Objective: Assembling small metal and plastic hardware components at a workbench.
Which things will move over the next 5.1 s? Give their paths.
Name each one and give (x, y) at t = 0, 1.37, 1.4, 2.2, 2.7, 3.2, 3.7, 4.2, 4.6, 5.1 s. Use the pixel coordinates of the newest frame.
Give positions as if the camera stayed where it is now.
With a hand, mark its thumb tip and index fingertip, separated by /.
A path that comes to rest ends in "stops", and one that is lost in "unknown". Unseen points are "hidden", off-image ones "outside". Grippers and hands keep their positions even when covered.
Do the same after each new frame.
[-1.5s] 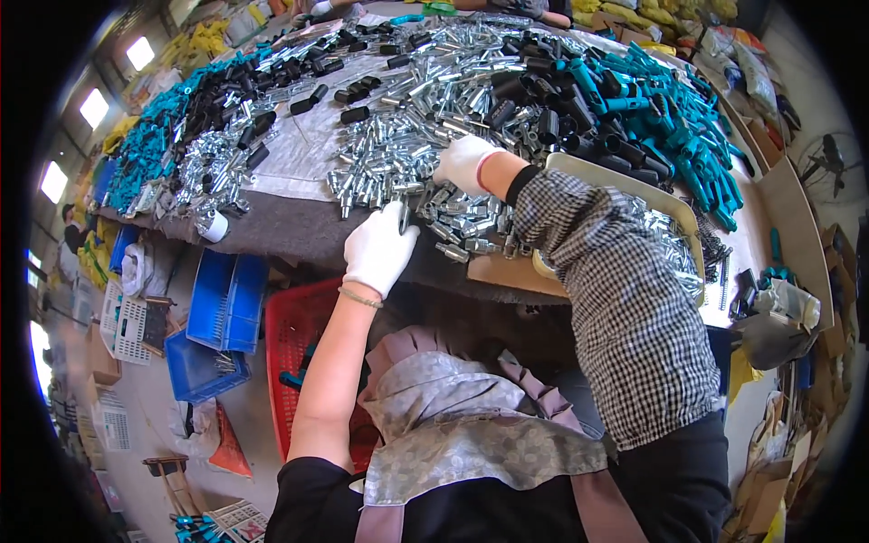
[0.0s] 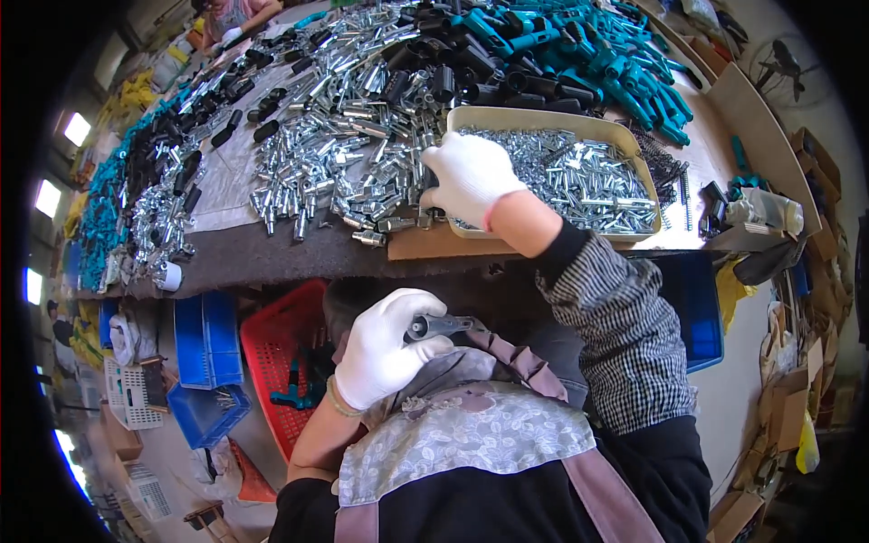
steel cylindrical tube mechanism: (434, 326) (440, 296) (444, 297) (496, 331) (492, 334) (473, 327) (429, 298) (431, 300) (432, 325) (450, 340)
thin steel rod: hidden hidden hidden hidden hidden hidden (467, 322) (464, 325) (521, 299) (502, 325)
left hand: (455, 353)/(436, 309) (425, 292)/(413, 257) (433, 297)/(421, 262) (488, 346)/(493, 324) (487, 348)/(494, 322) (469, 345)/(473, 316) (427, 324)/(421, 293) (429, 325)/(424, 298) (437, 344)/(432, 313) (458, 356)/(461, 323)
right hand: (429, 197)/(441, 172) (510, 309)/(493, 294) (511, 307)/(492, 296) (652, 314)/(652, 311) (645, 333)/(641, 322) (643, 298)/(647, 292) (478, 330)/(467, 314) (473, 335)/(470, 322) (549, 299)/(546, 294) (496, 333)/(497, 315)

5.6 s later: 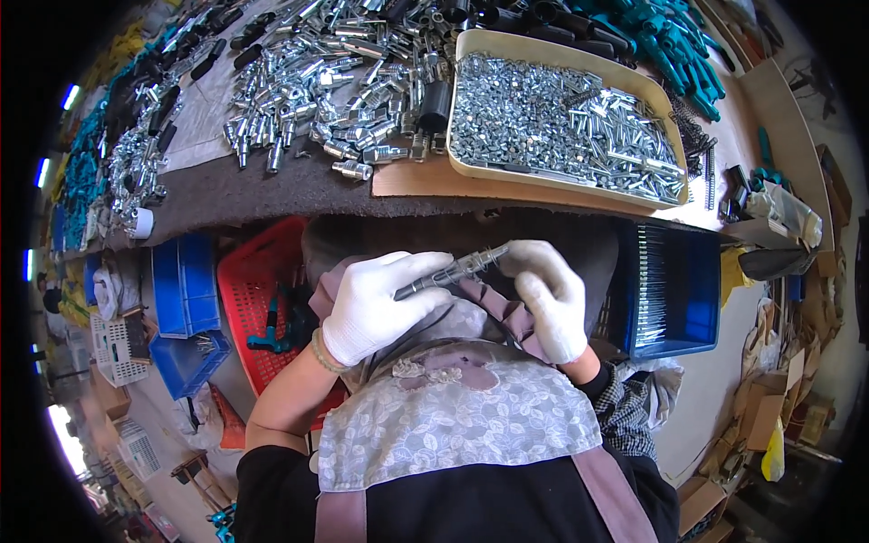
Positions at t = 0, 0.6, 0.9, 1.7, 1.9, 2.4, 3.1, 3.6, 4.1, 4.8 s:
steel cylindrical tube mechanism: (437, 277) (453, 279) (441, 280) (446, 258) (441, 249) (440, 244) (436, 261) (420, 253) (437, 290) hidden
teal slotted plastic housing: hidden hidden hidden hidden hidden hidden hidden outside (526, 285) (454, 326)
left hand: (440, 296)/(443, 260) (443, 298)/(450, 266) (437, 300)/(441, 270) (447, 277)/(449, 246) (439, 270)/(440, 239) (435, 266)/(435, 237) (430, 283)/(431, 250) (414, 278)/(413, 242) (428, 310)/(437, 277) (457, 355)/(468, 302)
right hand: (516, 282)/(506, 258) (500, 295)/(482, 271) (587, 219)/(579, 193) (546, 0)/(544, 3) (524, 5)/(527, 2) (556, 22)/(554, 21) (546, 16)/(554, 17) outside (555, 293)/(539, 267) (467, 322)/(452, 292)

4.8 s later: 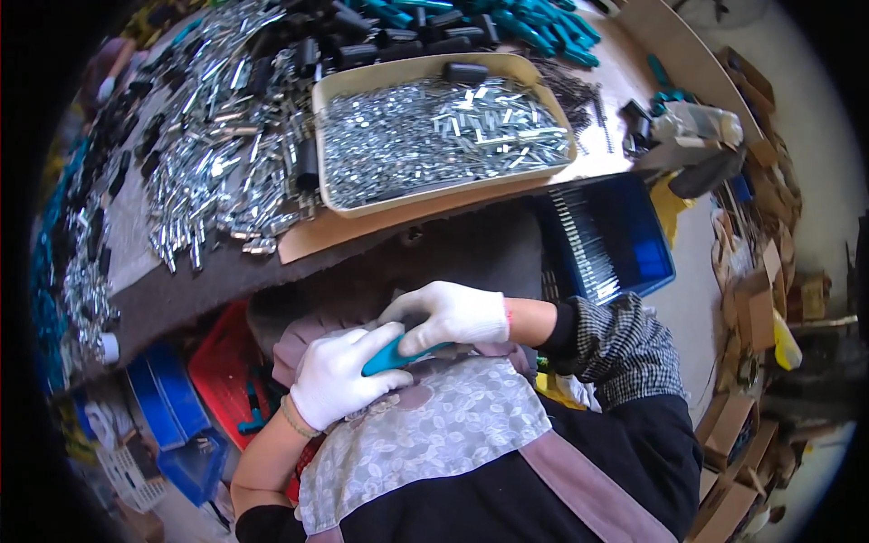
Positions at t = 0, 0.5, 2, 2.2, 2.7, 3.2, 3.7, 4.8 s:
teal slotted plastic housing: (394, 356) (420, 329) (389, 335) (384, 333) (378, 313) (383, 326) (386, 334) (392, 338)
left hand: (407, 380)/(398, 330) (416, 355)/(413, 314) (400, 340)/(383, 326) (396, 337)/(378, 326) (383, 342)/(371, 301) (390, 348)/(379, 307) (393, 354)/(378, 314) (400, 359)/(392, 317)
right hand: (402, 349)/(385, 325) (487, 182)/(481, 174) (415, 331)/(420, 314) (414, 330)/(413, 310) (408, 302)/(413, 291) (412, 315)/(413, 303) (398, 310)/(405, 301) (418, 327)/(419, 318)

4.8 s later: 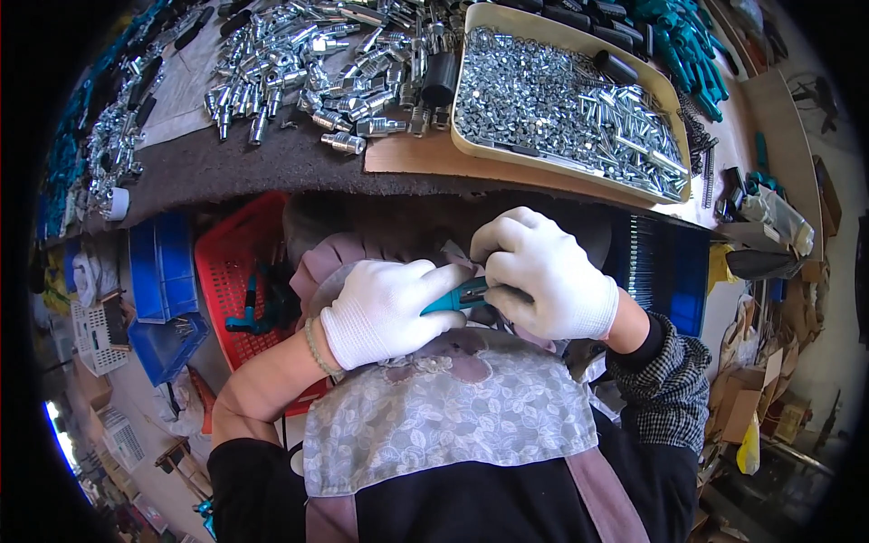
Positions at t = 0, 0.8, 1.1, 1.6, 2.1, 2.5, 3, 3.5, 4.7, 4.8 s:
teal slotted plastic housing: (459, 296) (446, 292) (452, 282) (457, 271) (466, 303) (471, 302) (463, 295) (486, 264) (482, 235) (475, 231)
steel pin punch tool: (649, 153) (649, 153) (649, 153) (649, 153) (649, 153) (649, 153) (649, 153) hidden (578, 173) (633, 136)
left hand: (455, 319)/(465, 274) (451, 314)/(452, 270) (443, 307)/(450, 264) (437, 301)/(444, 257) (452, 339)/(460, 285) (454, 337)/(460, 285) (440, 328)/(455, 273) (441, 298)/(455, 257) (420, 264)/(444, 220) (424, 268)/(438, 216)
right hand: (495, 296)/(500, 287) (476, 296)/(477, 277) (493, 292)/(496, 272) (500, 275)/(504, 263) (478, 297)/(470, 294) (464, 308)/(460, 297) (484, 292)/(459, 278) (648, 156)/(654, 129) (586, 194)/(596, 162) (640, 154)/(646, 128)

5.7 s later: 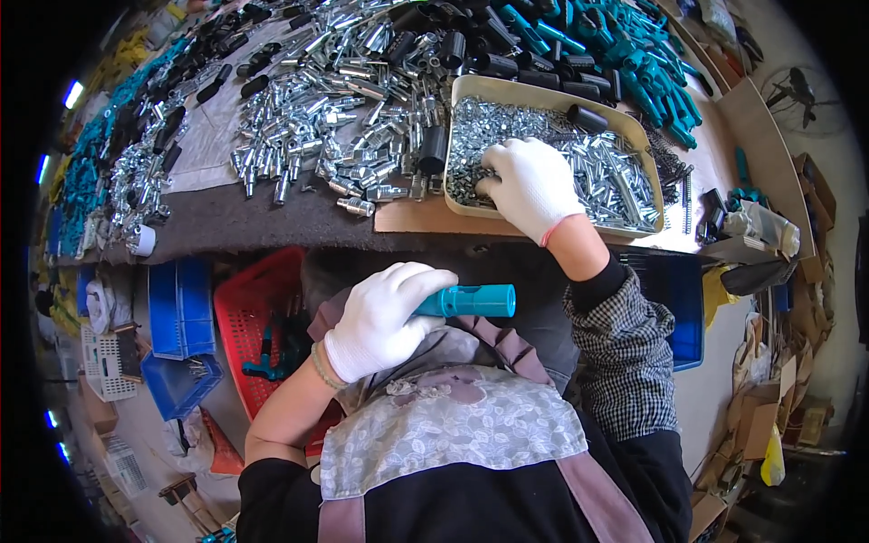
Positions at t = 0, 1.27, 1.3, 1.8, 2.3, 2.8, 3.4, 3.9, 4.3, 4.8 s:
steel cylindrical tube mechanism: hidden hidden hidden hidden hidden hidden (399, 340) (401, 342) (404, 343) (377, 337)
teal slotted plastic housing: (464, 300) (422, 316) (422, 316) (419, 319) (426, 331) (447, 304) (425, 260) (430, 255) (432, 262) (386, 250)
black plastic grip sleeve: (432, 149) (432, 149) (432, 149) (432, 149) (432, 149) (432, 149) (432, 149) (432, 149) (432, 149) (456, 194)
left hand: (439, 322)/(450, 275) (432, 332)/(425, 281) (432, 332)/(424, 280) (433, 335)/(429, 285) (442, 360)/(444, 324) (427, 335)/(431, 296) (402, 280)/(421, 257) (416, 292)/(413, 250) (418, 295)/(427, 259) (358, 272)/(386, 246)
right hand: (482, 178)/(494, 166) (443, 312)/(439, 299) (442, 315)/(438, 303) (451, 334)/(431, 311) (455, 334)/(432, 316) (486, 187)/(490, 178) (500, 195)/(499, 186) (440, 276)/(451, 261) (420, 278)/(419, 249) (439, 147)/(443, 140)

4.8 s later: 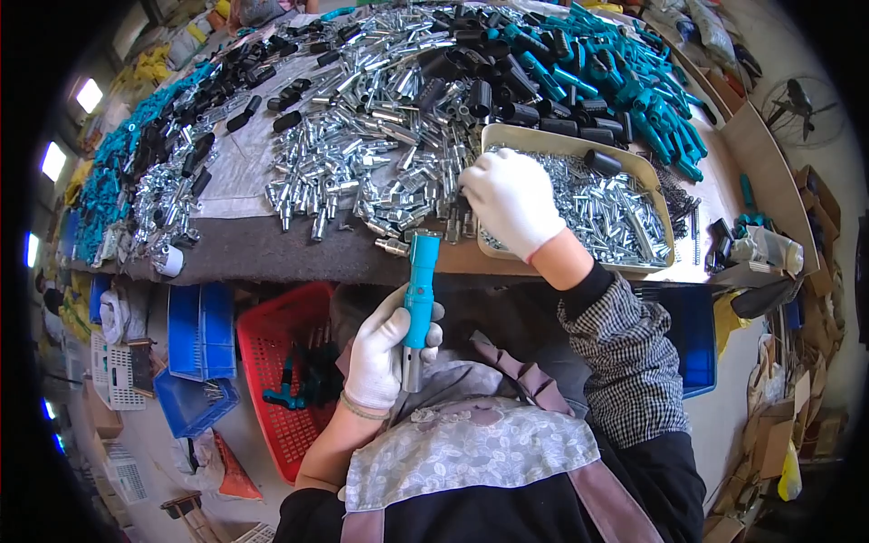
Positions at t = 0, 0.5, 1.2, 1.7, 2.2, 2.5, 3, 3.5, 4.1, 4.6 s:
steel cylindrical tube mechanism: (411, 368) (421, 390) hidden hidden hidden hidden hidden hidden hidden hidden
teal slotted plastic housing: (421, 288) (470, 331) (523, 339) (555, 344) (537, 311) (522, 289) (517, 274) (514, 287) (488, 317) (458, 329)
black plastic grip sleeve: (485, 237) (509, 281) (539, 335) (554, 345) (535, 311) (520, 289) (513, 278) (514, 287) (490, 317) (459, 329)
long dark coil spring: hidden hidden hidden hidden (561, 316) (552, 288) (545, 267) (550, 268) (530, 289) (504, 310)
teal plastic T-handle: hidden hidden hidden hidden hidden hidden hidden (576, 83) (596, 267) (617, 216)
teal and black T-handle: hidden hidden hidden hidden hidden hidden hidden (603, 133) (608, 161) (608, 161)
left hand: (397, 307)/(420, 284) (457, 340)/(469, 320) (553, 355)/(540, 308) (565, 372)/(552, 340) (548, 343)/(532, 301) (537, 327)/(516, 271) (534, 310)/(513, 258) (527, 321)/(510, 268) (501, 352)/(483, 297) (460, 364)/(457, 310)
right hand: (468, 192)/(472, 186) (530, 251)/(522, 250) (564, 333)/(546, 304) (689, 245)/(691, 244) (592, 285)/(586, 283) (580, 265)/(544, 255) (643, 86)/(661, 97) (589, 87)/(580, 70) (621, 242)/(594, 194) (605, 225)/(615, 183)

